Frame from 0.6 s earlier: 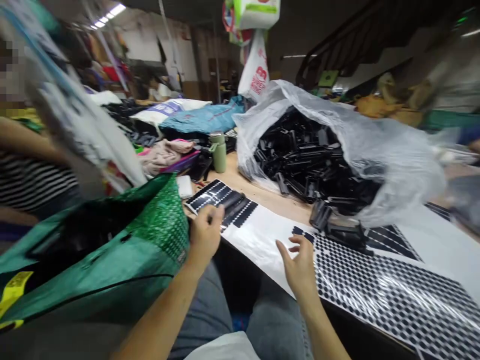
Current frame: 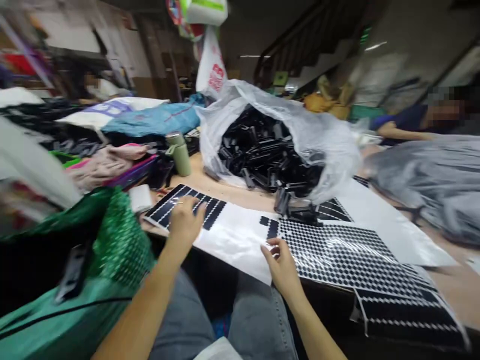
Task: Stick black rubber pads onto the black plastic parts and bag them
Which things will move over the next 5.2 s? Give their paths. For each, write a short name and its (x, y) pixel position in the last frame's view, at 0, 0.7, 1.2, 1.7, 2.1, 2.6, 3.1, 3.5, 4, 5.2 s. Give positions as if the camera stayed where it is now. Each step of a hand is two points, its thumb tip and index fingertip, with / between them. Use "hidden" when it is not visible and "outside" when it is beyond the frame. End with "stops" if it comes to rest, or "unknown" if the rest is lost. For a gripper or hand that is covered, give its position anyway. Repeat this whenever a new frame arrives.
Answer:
pair of black plastic parts: (282, 201) (262, 186) (235, 197) (240, 202) (246, 220) (247, 218) (246, 225) (247, 227) (246, 228) (229, 221)
sheet of oblong black pads: (214, 224) (216, 216) (210, 211) (209, 207) (213, 206) stops
left hand: (205, 205)/(201, 202) (265, 195)/(258, 193) (233, 200)/(232, 197) (234, 206)/(234, 199) (243, 225)/(245, 219) (243, 225)/(244, 217) (246, 235)/(246, 225) (250, 240)/(254, 226) (251, 238)/(253, 225) (228, 236)/(234, 223)
right hand: (265, 246)/(270, 244) (248, 267)/(252, 241) (245, 232)/(240, 229) (237, 229)/(235, 221) (279, 220)/(277, 220) (280, 219)/(277, 220) (281, 216)/(279, 220) (258, 229)/(257, 234) (258, 225)/(259, 227) (250, 222)/(253, 228)

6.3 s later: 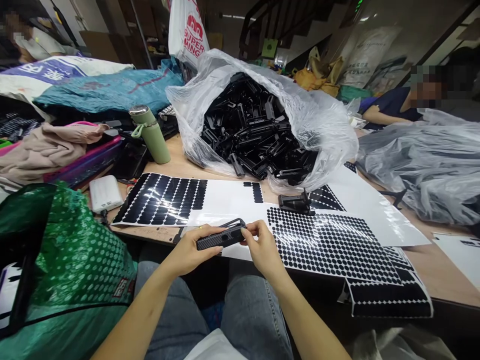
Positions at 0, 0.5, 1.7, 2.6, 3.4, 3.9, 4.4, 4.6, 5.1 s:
pair of black plastic parts: (221, 236) (218, 222) (220, 225) (225, 197) (236, 191) (229, 214) (231, 220) stops
oblong black rubber pad: hidden hidden hidden hidden (252, 202) (253, 219) (252, 229) stops
left hand: (222, 248)/(227, 230) (213, 217)/(212, 213) (217, 225)/(217, 218) (220, 193)/(214, 189) (230, 185)/(224, 182) (222, 210)/(218, 201) (223, 216)/(217, 206) stops
right hand: (247, 226)/(249, 229) (274, 220)/(273, 223) (230, 227)/(232, 228) (255, 203)/(261, 199) (257, 202)/(257, 203) (258, 223)/(267, 217) (259, 227)/(269, 224) (259, 229)/(270, 225) (262, 232)/(269, 228)

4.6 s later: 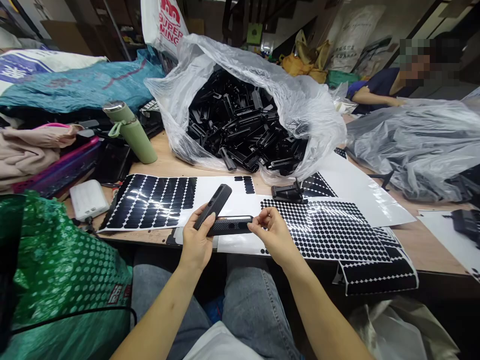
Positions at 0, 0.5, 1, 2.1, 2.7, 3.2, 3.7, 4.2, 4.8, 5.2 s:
black plastic part: hidden hidden hidden hidden hidden (213, 153) (226, 226) (227, 238) (223, 229) (218, 217)
left hand: (214, 214)/(208, 205) (216, 216)/(209, 206) (215, 216)/(209, 207) (8, 288)/outside (230, 161)/(224, 161) (218, 164)/(216, 166) (219, 216)/(220, 227) (225, 225)/(226, 236) (217, 219)/(218, 229) (210, 211)/(212, 217)
right hand: (251, 223)/(261, 218) (254, 226)/(261, 221) (259, 220)/(267, 213) (230, 246)/(234, 242) (254, 237)/(254, 237) (268, 217)/(268, 220) (260, 227)/(259, 231) (241, 230)/(240, 236) (250, 193)/(255, 190) (249, 195)/(252, 194)

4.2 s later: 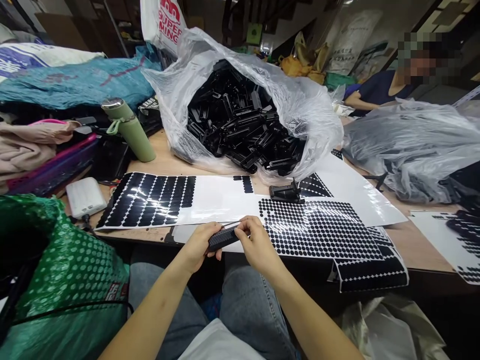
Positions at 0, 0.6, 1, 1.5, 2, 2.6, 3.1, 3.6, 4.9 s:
black plastic part: (226, 236) (222, 227) (216, 216) (216, 218) (221, 230) (221, 231) (193, 231) outside hidden
green woven bag: (54, 280) (54, 280) (54, 280) (54, 280) (54, 280) (54, 280) (54, 280) hidden outside
oblong black rubber pad: hidden hidden (246, 194) (240, 203) (237, 225) (237, 227) hidden hidden hidden
left hand: (224, 223)/(225, 234) (216, 217)/(216, 227) (209, 209)/(211, 216) (209, 210)/(210, 217) (215, 219)/(214, 229) (215, 220)/(215, 232) (174, 228)/(178, 241) outside outside
right hand: (239, 228)/(238, 234) (249, 193)/(253, 190) (248, 195)/(251, 193) (246, 201)/(246, 206) (243, 219)/(246, 224) (245, 221)/(246, 226) (226, 222)/(236, 218) outside (42, 316)/(43, 278)

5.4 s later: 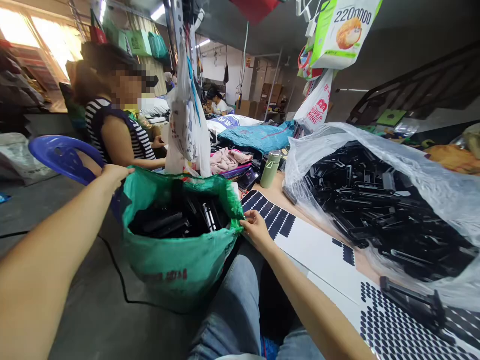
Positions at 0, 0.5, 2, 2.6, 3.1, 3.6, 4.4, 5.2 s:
black plastic part: hidden hidden hidden hidden hidden hidden (304, 227) (325, 253)
green woven bag: (182, 235) (278, 221) stops
clear bag of black plastic parts: (386, 205) (386, 205) hidden (368, 182) (388, 187) stops
right hand: (237, 228)/(239, 223) (264, 228)/(268, 226) unknown

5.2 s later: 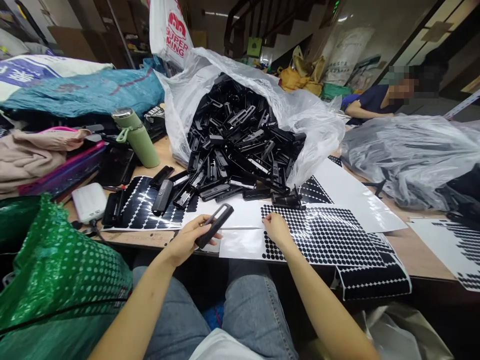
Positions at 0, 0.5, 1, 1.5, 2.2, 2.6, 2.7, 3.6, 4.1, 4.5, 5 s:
black plastic part: (214, 226) (226, 244) (229, 246) (195, 233) (221, 238) (225, 237) (223, 238) (227, 245) (227, 244) hidden hidden
black plastic part: (215, 191) (215, 191) (215, 191) (215, 191) (215, 191) (215, 191) (215, 191) (215, 191) (215, 191) (215, 191) (213, 209)
sheet of oblong black pads: (186, 205) (186, 205) (186, 205) (189, 205) (187, 219) stops
oblong black rubber pad: hidden hidden hidden hidden (247, 202) (246, 202) (246, 207) (241, 241) (240, 240) hidden hidden
left hand: (212, 222)/(216, 220) (227, 232)/(232, 237) (233, 234)/(234, 241) (190, 226)/(194, 226) (219, 230)/(221, 234) (222, 229)/(223, 233) (221, 229)/(223, 234) (226, 235)/(227, 241) (226, 232)/(228, 239) (203, 205)/(202, 203) (208, 217)/(201, 210)
right hand: (265, 218)/(265, 222) (242, 232)/(242, 238) (242, 237)/(240, 243) (240, 225)/(236, 227) (250, 203)/(250, 205) (250, 202)/(249, 205) (252, 204)/(252, 209) (248, 236)/(248, 241) (248, 233)/(252, 235) (248, 203)/(250, 203) (270, 222)/(270, 224)

